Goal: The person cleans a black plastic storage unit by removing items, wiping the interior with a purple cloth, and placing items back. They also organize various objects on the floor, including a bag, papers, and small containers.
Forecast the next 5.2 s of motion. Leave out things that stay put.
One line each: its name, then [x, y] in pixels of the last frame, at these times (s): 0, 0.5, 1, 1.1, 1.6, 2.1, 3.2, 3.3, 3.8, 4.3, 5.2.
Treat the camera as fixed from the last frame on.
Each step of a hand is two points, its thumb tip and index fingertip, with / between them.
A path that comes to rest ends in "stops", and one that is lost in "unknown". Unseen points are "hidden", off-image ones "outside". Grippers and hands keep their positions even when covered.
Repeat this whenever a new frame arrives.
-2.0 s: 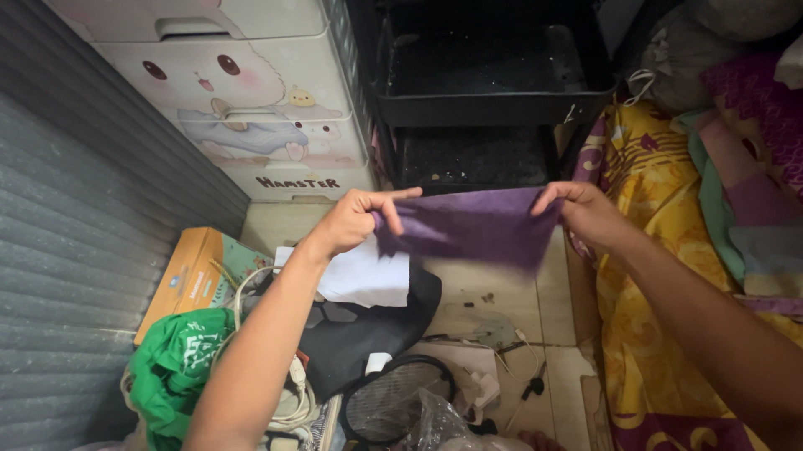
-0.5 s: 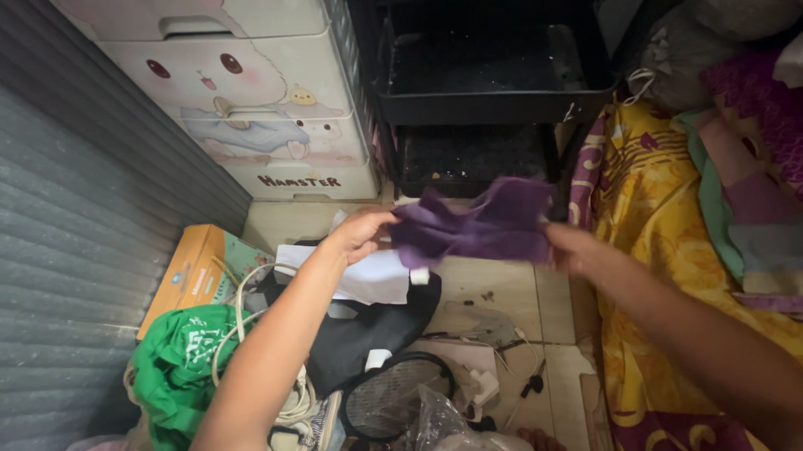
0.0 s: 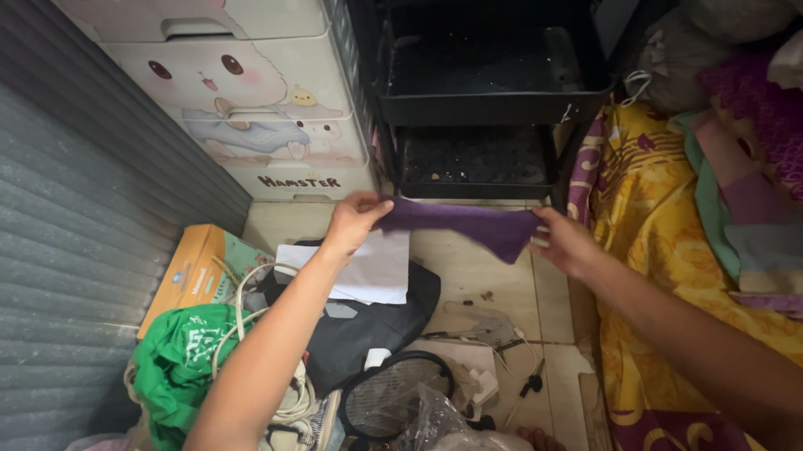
purple cloth: [464, 225] [462, 208] [442, 210] [445, 195] [493, 149] [625, 18] outside outside outside outside outside
left hand: [388, 204]/[384, 199] [386, 195]/[382, 191] [445, 202]/[440, 196] [446, 202]/[437, 195] [505, 179]/[484, 136] outside outside outside outside outside outside
right hand: [534, 205]/[520, 214] [543, 184]/[535, 185] [472, 230]/[470, 225] [478, 200]/[473, 196] [507, 148]/[485, 157] outside/[628, 21] outside outside outside outside outside

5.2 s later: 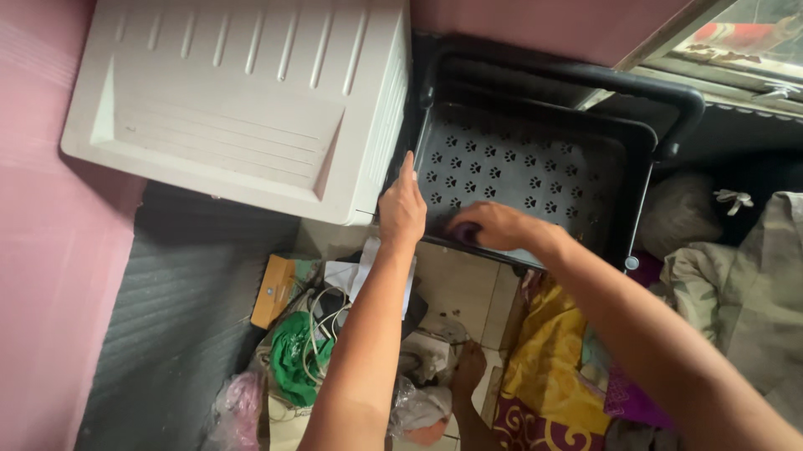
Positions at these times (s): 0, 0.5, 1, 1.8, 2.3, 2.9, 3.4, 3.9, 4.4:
purple cloth: [465, 232] [527, 146] [584, 186] [497, 218] [581, 236] [576, 229] [584, 158] [618, 200] [543, 164]
small white bead-like piece: [492, 225] [492, 225] [492, 225] [492, 237] [492, 242] hidden hidden hidden hidden
left hand: [414, 179]/[409, 152] [410, 175]/[405, 149] [413, 180]/[411, 153] [413, 177]/[410, 149] [465, 231]/[462, 213] [462, 238]/[467, 231] [469, 222]/[464, 218] [460, 203]/[460, 196] [456, 203]/[457, 201]
right hand: [485, 235]/[450, 230] [544, 157]/[515, 129] [582, 178]/[594, 160] [498, 215]/[504, 206] [585, 248]/[591, 220] [576, 239]/[588, 216] [581, 172]/[616, 143] [580, 173]/[595, 166] [548, 168]/[551, 148]

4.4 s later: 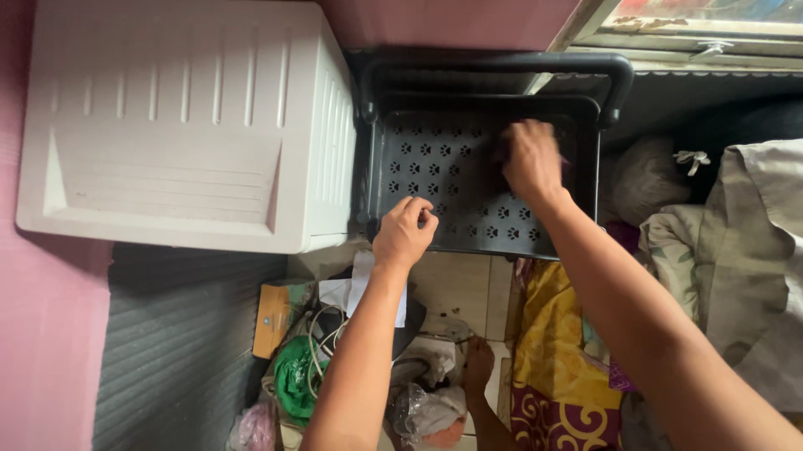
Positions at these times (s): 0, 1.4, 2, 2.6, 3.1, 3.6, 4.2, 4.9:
purple cloth: [512, 153] [451, 203] [545, 210] [501, 180] [542, 177] [420, 187] [491, 282] [484, 198]
left hand: [426, 211]/[426, 209] [382, 195]/[372, 183] [394, 199]/[387, 185] [397, 200]/[391, 186] [407, 196]/[400, 181] [405, 192]/[400, 181] [404, 257]/[403, 256] [402, 229]/[402, 223]
right hand: [519, 156]/[517, 135] [434, 233]/[424, 227] [547, 185]/[528, 173] [475, 214]/[493, 185] [528, 216]/[534, 178] [430, 213]/[420, 191] [496, 287]/[493, 274] [477, 224]/[488, 190]

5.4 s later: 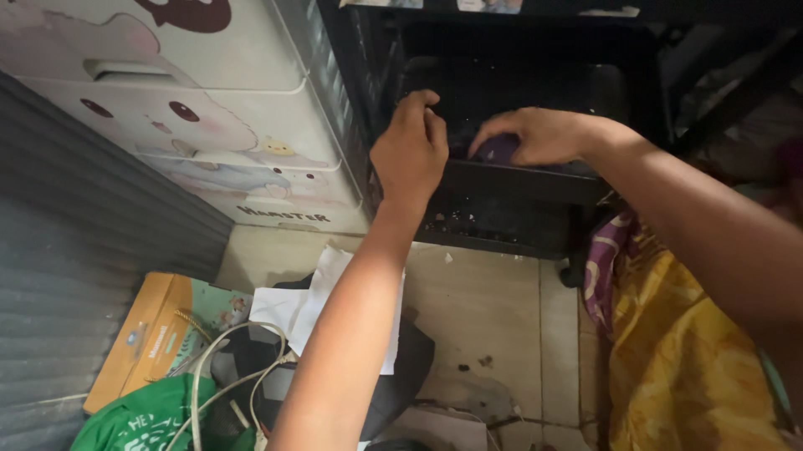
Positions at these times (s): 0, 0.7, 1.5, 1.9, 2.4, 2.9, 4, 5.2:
purple cloth: [498, 149] [585, 88] [406, 69] [406, 67] [412, 103] [402, 97] [406, 65] [406, 66]
left hand: [429, 111]/[430, 97] [439, 137]/[451, 152] [455, 181]/[445, 165] [457, 180]/[439, 171] [465, 178]/[451, 155] [458, 145]/[452, 147] [451, 145]/[451, 134] [449, 146]/[437, 125]
right hand: [498, 175]/[468, 154] [587, 97]/[589, 84] [427, 70]/[406, 57] [436, 75]/[435, 65] [436, 101]/[399, 104] [424, 105]/[389, 83] [418, 73]/[398, 55] [422, 76]/[404, 55]

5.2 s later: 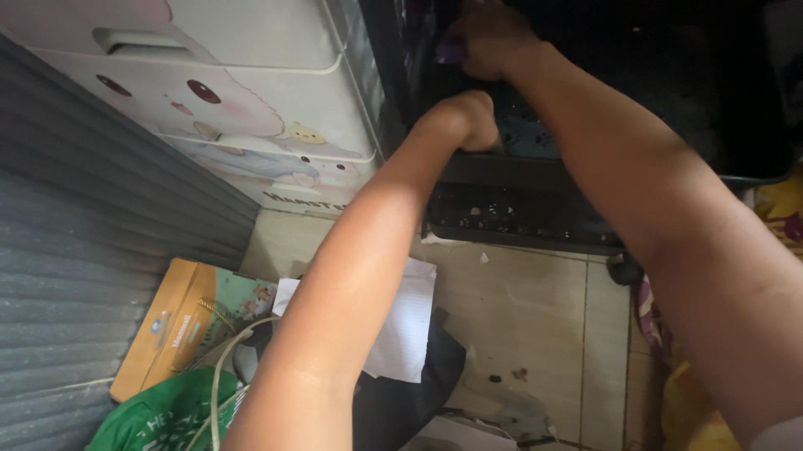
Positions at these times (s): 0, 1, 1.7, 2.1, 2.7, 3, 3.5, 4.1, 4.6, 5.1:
purple cloth: [449, 51] [448, 47] [558, 99] [536, 114] [540, 110] [545, 107] [545, 108] [542, 105] [494, 37] [445, 78]
brown coin: hidden [468, 251] [432, 336] [416, 329] hidden hidden hidden [376, 332] hidden hidden
small white bead-like piece: hidden [445, 286] [426, 373] [409, 361] hidden hidden hidden [371, 311] hidden hidden
left hand: [495, 145]/[481, 121] [428, 238]/[473, 250] [396, 318]/[440, 329] [387, 317]/[413, 331] [373, 294]/[386, 284] [369, 317]/[381, 311] [372, 307]/[377, 308] [367, 280]/[359, 270] [467, 159]/[429, 135] [473, 161]/[431, 140]
right hand: [467, 63]/[447, 38] [462, 57]/[435, 43] [579, 120]/[555, 83] [576, 138]/[537, 101] [572, 128]/[542, 96] [577, 125]/[549, 96] [575, 122]/[549, 98] [577, 128]/[544, 91] [511, 56]/[518, 27] [475, 92]/[457, 78]

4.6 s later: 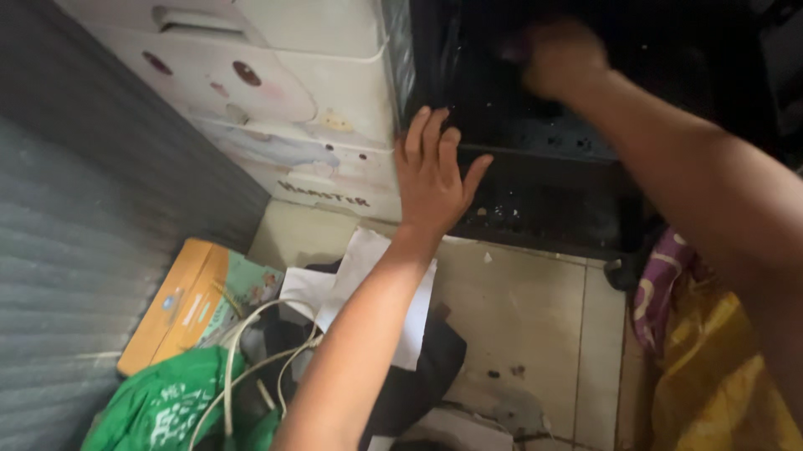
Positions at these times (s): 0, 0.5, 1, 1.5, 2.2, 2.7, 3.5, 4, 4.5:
purple cloth: [514, 49] [469, 82] [563, 137] [474, 56] [550, 69] [575, 132] [699, 94] [478, 120] [541, 79]
left hand: [491, 152]/[458, 127] [495, 156]/[459, 132] [494, 159]/[458, 133] [493, 161]/[456, 133] [494, 161]/[452, 133] [495, 160]/[452, 130] [503, 160]/[459, 130] [501, 158]/[457, 125] [495, 190]/[473, 130]
right hand: [529, 67]/[537, 41] [496, 97]/[479, 83] [542, 143]/[518, 145] [488, 64]/[461, 35] [531, 46]/[505, 9] [554, 143]/[532, 154] [707, 117]/[694, 85] [495, 142]/[480, 128] [567, 102]/[548, 54]

